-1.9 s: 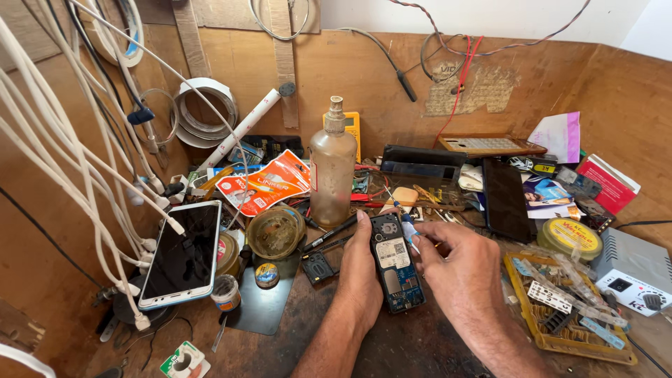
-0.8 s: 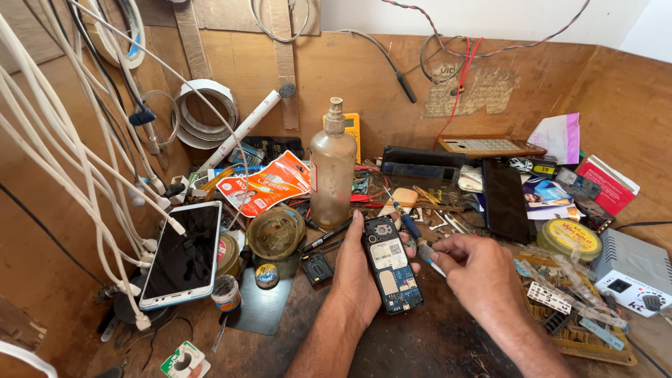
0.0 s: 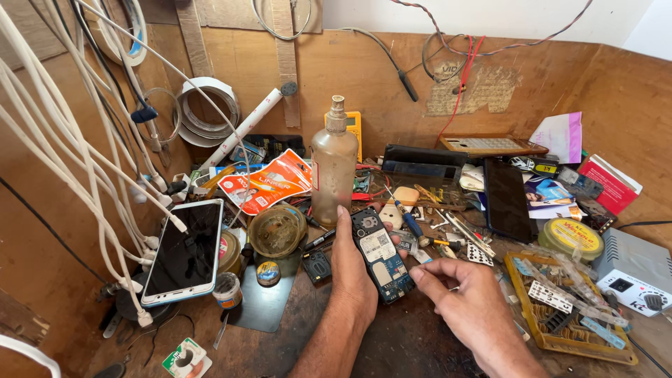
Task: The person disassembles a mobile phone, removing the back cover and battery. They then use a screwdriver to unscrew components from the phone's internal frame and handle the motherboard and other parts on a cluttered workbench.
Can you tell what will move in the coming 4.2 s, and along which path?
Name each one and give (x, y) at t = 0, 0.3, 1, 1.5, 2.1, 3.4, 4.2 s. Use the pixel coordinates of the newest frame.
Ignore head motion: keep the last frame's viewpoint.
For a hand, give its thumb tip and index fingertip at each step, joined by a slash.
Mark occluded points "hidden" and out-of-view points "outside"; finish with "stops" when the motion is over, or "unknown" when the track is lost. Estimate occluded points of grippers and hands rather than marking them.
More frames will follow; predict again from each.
blue phone motherboard with white label: (381, 256) (383, 257) (426, 258) (439, 255) (437, 271) (437, 272) (400, 259)
left hand: (337, 209)/(379, 207) (341, 208)/(378, 210) (405, 231)/(394, 216) (410, 228)/(412, 222) (407, 232)/(404, 232) (383, 208)/(394, 234) (336, 217)/(374, 211)
right hand: (413, 272)/(415, 278) (402, 271)/(403, 268) (443, 261)/(434, 263) (430, 275)/(449, 240) (431, 294)/(446, 247) (429, 298)/(446, 257) (388, 274)/(410, 245)

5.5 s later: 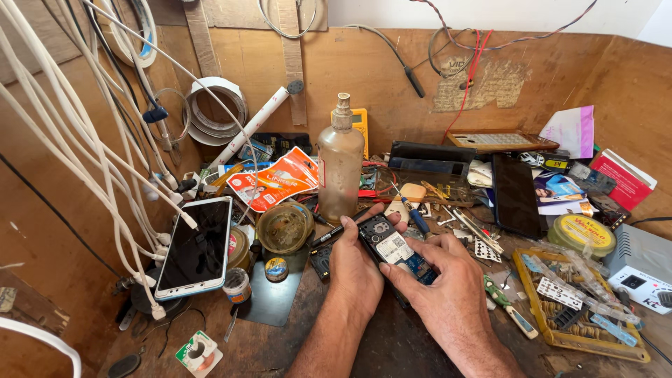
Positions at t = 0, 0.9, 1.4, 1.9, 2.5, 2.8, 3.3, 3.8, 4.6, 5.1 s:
black phone front housing with keypad: (392, 257) (392, 255) (392, 253) (393, 250) (397, 255) (397, 258) (396, 258) (397, 257) (398, 255) (408, 247)
left hand: (342, 217)/(381, 207) (345, 218)/(384, 209) (352, 211)/(382, 208) (394, 235)/(383, 208) (395, 230)/(402, 213) (401, 233)/(407, 222) (403, 240)/(406, 223) (410, 242)/(413, 230) (410, 241)/(417, 229) (426, 236)/(425, 218)
right hand: (384, 270)/(407, 236) (383, 269)/(407, 239) (384, 269)/(406, 238) (383, 270)/(406, 243) (441, 265)/(424, 271) (431, 269)/(420, 284) (425, 272)/(413, 287) (423, 272)/(415, 288) (425, 274)/(417, 288) (440, 270)/(422, 270)

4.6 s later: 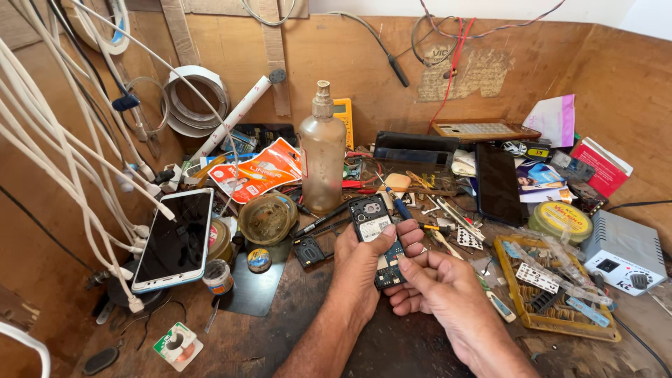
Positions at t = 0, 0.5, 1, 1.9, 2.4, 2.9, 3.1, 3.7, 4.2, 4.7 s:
blue phone motherboard with white label: (379, 242) (388, 232) (388, 235) (381, 236) (380, 237) (401, 254) (417, 261) (439, 230) stops
black phone front housing with keypad: (379, 243) (388, 234) (388, 236) (381, 237) (380, 238) (401, 255) (416, 262) (439, 231) stops
left hand: (391, 228)/(397, 217) (405, 222)/(404, 204) (404, 227)/(404, 220) (392, 216)/(396, 215) (382, 214)/(391, 213) (414, 244)/(414, 224) (430, 249)/(432, 239) (394, 236)/(403, 222) (394, 237)/(400, 226) (394, 239)/(400, 228)
right hand: (405, 260)/(398, 274) (419, 256)/(403, 257) (407, 264)/(401, 267) (402, 248)/(392, 256) (409, 242)/(396, 260) (438, 233)/(436, 230) (432, 232)/(424, 234) (465, 218)/(466, 224) (464, 221)/(465, 226) (465, 222)/(465, 230)

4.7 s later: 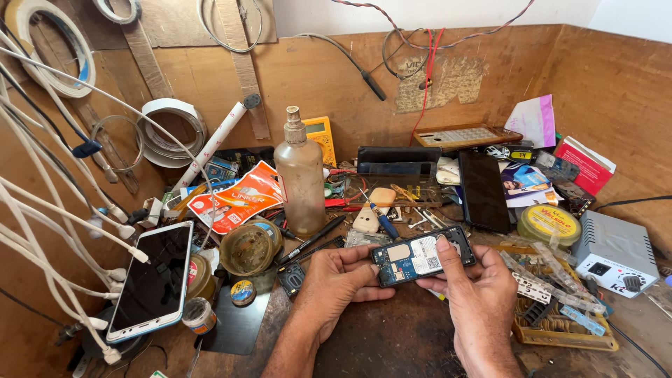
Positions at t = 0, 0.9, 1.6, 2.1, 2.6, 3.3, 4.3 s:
blue phone motherboard with white label: (422, 257) (420, 259) (419, 260) (422, 262) (420, 259) (399, 264) (306, 228)
black phone front housing with keypad: (422, 258) (420, 260) (420, 261) (422, 263) (420, 260) (399, 265) (306, 229)
left hand: (375, 265)/(382, 252) (376, 269)/(385, 254) (375, 270)/(383, 254) (375, 269)/(384, 256) (384, 274)/(389, 260) (384, 274)/(382, 264) (294, 220)/(312, 206)
right hand: (445, 242)/(447, 249) (444, 244)/(445, 248) (444, 245)/(446, 250) (445, 245)/(447, 251) (448, 239)/(445, 241) (428, 237)/(413, 244) (359, 276)/(355, 264)

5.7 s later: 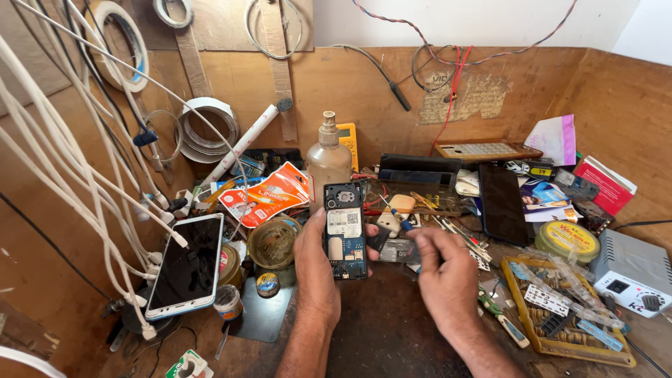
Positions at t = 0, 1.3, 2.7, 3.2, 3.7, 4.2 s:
blue phone motherboard with white label: (345, 232) (383, 248) (367, 245) (370, 246) (391, 268) (387, 277)
black phone front housing with keypad: (345, 233) (380, 252) (366, 248) (370, 248) (391, 269) (387, 278)
black plastic phone inner back frame: (403, 250) (383, 246) (366, 244) (369, 246) (391, 268) (388, 276)
left hand: (317, 212)/(354, 213) (342, 229)/(374, 227) (348, 233)/(358, 225) (355, 234)/(363, 224) (384, 242)/(391, 230) (378, 237)/(383, 230)
right hand: (420, 240)/(410, 236) (378, 261)/(401, 234) (364, 284)/(389, 232) (380, 261)/(392, 244) (402, 225)/(398, 228) (395, 238)/(394, 237)

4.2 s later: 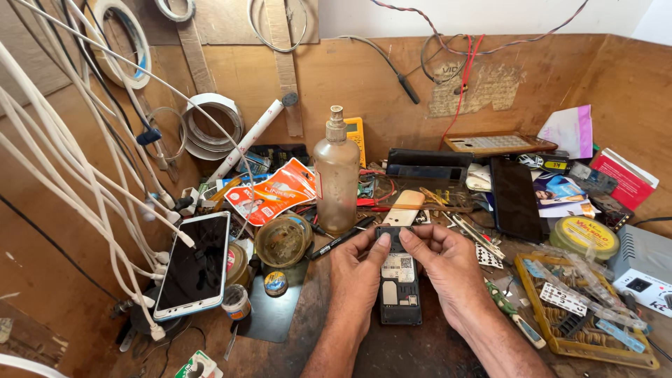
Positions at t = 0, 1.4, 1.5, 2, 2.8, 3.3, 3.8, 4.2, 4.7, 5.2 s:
blue phone motherboard with white label: (398, 276) (403, 275) (414, 261) (421, 240) (420, 243) (418, 246) (422, 252) (419, 252) (416, 245) (418, 246)
black phone front housing with keypad: (398, 277) (403, 276) (414, 262) (421, 242) (420, 246) (418, 248) (422, 254) (419, 255) (416, 247) (418, 249)
black plastic phone inner back frame: (398, 275) (403, 274) (414, 260) (421, 240) (420, 243) (418, 245) (422, 252) (419, 251) stops
left hand: (388, 236)/(393, 228) (390, 233)/(394, 227) (388, 231)/(402, 234) (403, 252)/(407, 240) (392, 244)/(400, 237) (406, 263)/(400, 239) (403, 255)/(407, 244) (399, 248)/(406, 239) (410, 258)/(412, 238) (408, 266)/(409, 242)
right hand: (405, 236)/(404, 235) (409, 240)/(411, 238) (430, 228)/(434, 227) (449, 222)/(456, 220) (444, 224)/(445, 213) (442, 227)/(442, 218) (448, 223)/(445, 223) (443, 226)/(437, 226) (442, 228)/(441, 214) (448, 225)/(437, 222)

